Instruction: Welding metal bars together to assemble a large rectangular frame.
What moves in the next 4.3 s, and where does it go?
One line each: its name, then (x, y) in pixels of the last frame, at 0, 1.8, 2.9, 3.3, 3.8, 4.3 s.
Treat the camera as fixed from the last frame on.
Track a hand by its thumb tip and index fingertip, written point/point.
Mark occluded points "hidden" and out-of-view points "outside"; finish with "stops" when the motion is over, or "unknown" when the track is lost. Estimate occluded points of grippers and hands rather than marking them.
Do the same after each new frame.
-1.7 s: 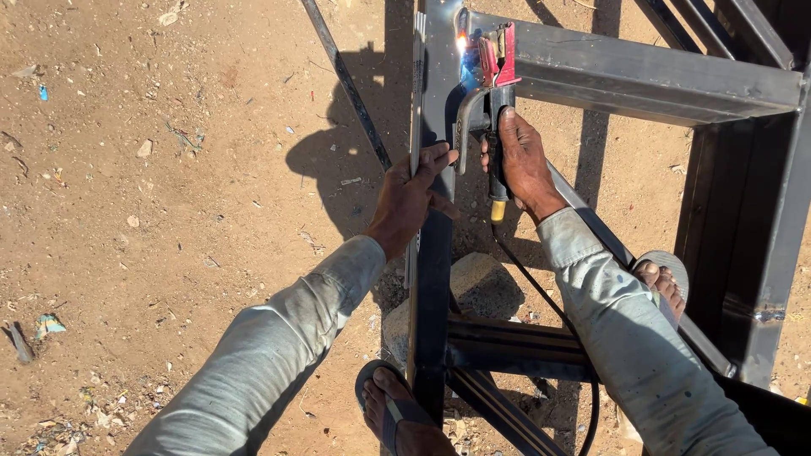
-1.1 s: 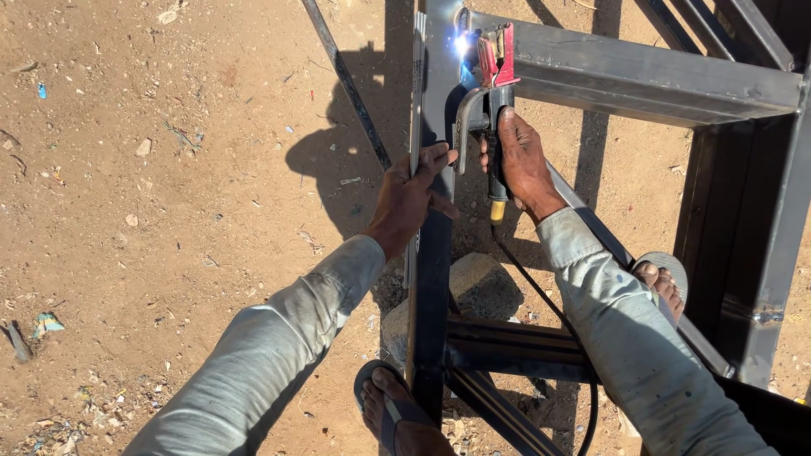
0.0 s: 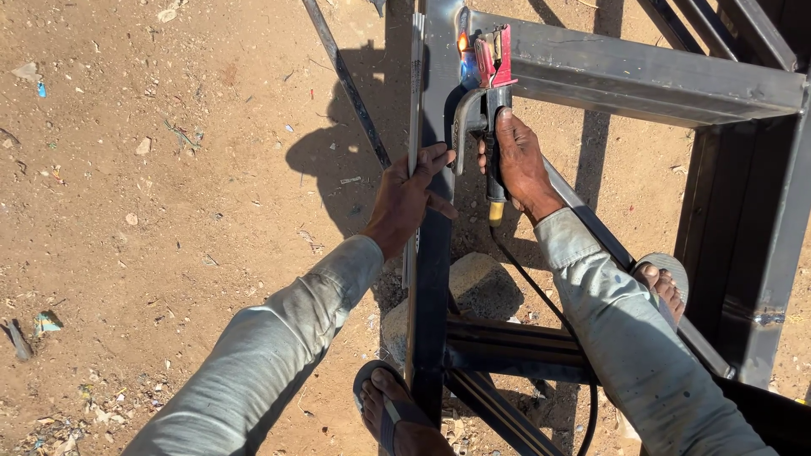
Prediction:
red and black electrode holder: (497, 110) (808, 284) (662, 133) (665, 128) (652, 139) (664, 126)
bundle of welding rods: (414, 147) (287, 103) (308, 264) outside outside (603, 72)
left hand: (425, 150)/(444, 149) (313, 99)/(324, 109) (317, 270)/(311, 268) (662, 19)/(622, 49) outside (618, 92)/(604, 111)
right hand: (504, 114)/(483, 140) outside (673, 139)/(633, 153) (674, 137)/(636, 154) (673, 142)/(635, 157) (653, 173)/(666, 148)

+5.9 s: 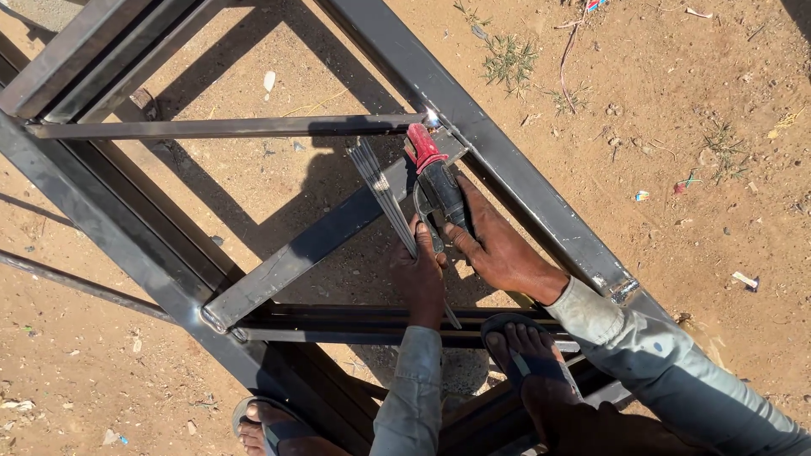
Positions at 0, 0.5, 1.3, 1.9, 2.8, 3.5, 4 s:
left hand: (422, 226)/(424, 216) (421, 227)/(424, 216) (417, 223)/(423, 214) (412, 226)/(424, 223) (409, 222)/(423, 223) (406, 225)/(424, 236) (408, 224)/(422, 228)
right hand: (449, 229)/(464, 177) (446, 231)/(465, 181) (442, 230)/(460, 178) (439, 241)/(429, 196) (435, 237)/(421, 199) stops

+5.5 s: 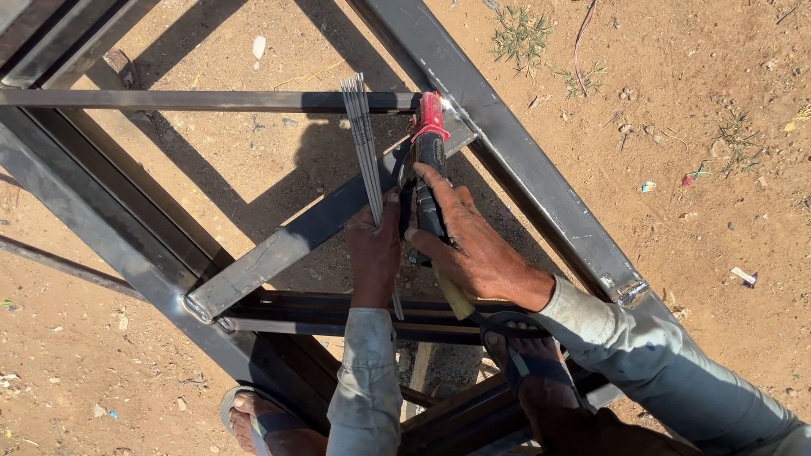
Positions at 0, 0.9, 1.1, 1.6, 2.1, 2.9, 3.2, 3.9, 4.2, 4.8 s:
bundle of welding rods: (374, 196) (372, 183) (374, 182) (371, 199) (377, 190) (374, 180) (372, 190) (377, 180) (377, 177) (370, 185)
right hand: (411, 237)/(423, 167) (415, 239)/(427, 161) (415, 241)/(428, 159) (412, 265)/(416, 176) (413, 252)/(430, 164) (420, 250)/(432, 161) (419, 260)/(427, 167) (416, 247)/(434, 159) (415, 244)/(433, 155) (408, 259)/(418, 167)

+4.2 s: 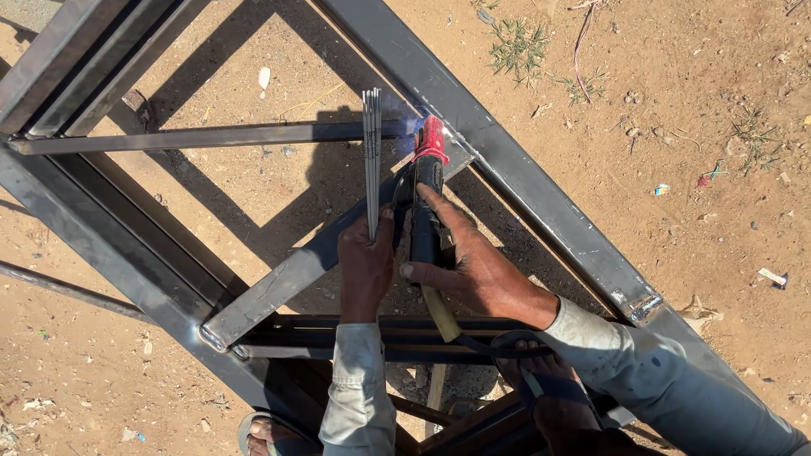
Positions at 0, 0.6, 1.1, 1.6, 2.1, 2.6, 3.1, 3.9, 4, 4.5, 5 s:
red and black electrode holder: (427, 181) (418, 185) (421, 184) (425, 181) (427, 179) (422, 175) (428, 191) (462, 196) (481, 191) (638, 133) (681, 121)
bundle of welding rods: (373, 205) (365, 214) (369, 208) (368, 203) (370, 199) (368, 202) (378, 222) (375, 241) (394, 242) (485, 225) (486, 253)
left hand: (388, 214)/(397, 211) (383, 218)/(393, 210) (385, 218)/(394, 212) (384, 213)/(394, 207) (385, 207)/(395, 206) (384, 210)/(393, 206) (395, 227)/(405, 220) (419, 253)/(413, 228) (450, 260)/(435, 222) (512, 253)/(511, 209) (501, 262)/(505, 238)
right hand: (408, 277)/(423, 186) (401, 293)/(408, 200) (399, 284)/(399, 207) (401, 278)/(402, 200) (401, 273)/(403, 195) (401, 290)/(402, 198) (410, 307)/(409, 216) (507, 298)/(481, 199) (521, 293)/(496, 206) (621, 234)/(638, 148) (662, 209)/(702, 116)

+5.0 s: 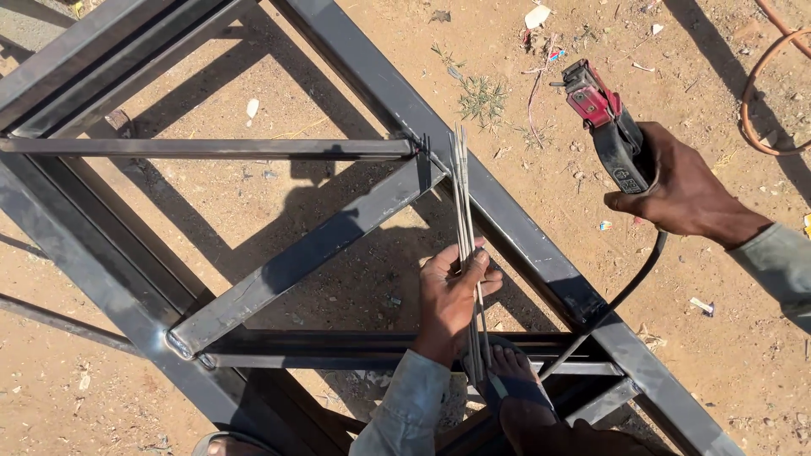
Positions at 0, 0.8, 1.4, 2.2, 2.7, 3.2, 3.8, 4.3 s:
red and black electrode holder: (613, 137) (607, 146) (586, 159) (561, 178) (547, 177) (577, 151) (554, 227) (583, 245)
bundle of welding rods: (466, 251) (481, 253) (405, 200) (380, 207) (374, 205) (307, 202) (234, 245) (197, 213)
single welding rod: (473, 251) (504, 237) (443, 197) (410, 206) (406, 212) (420, 128) (383, 180) (458, 162)
left hand: (481, 256)/(482, 239) (501, 246)/(504, 241) (416, 231)/(422, 225) (373, 241)/(375, 231) (359, 241)/(353, 233) (312, 224)/(313, 214) (266, 217)/(274, 222) (286, 202)/(283, 181)
right hand: (608, 206)/(628, 135) (622, 201)/(635, 141) (620, 213)/(571, 169) (589, 240)/(552, 202) (569, 239)/(545, 206) (586, 226)/(563, 170) (620, 268)/(511, 241) (568, 353)/(562, 252)

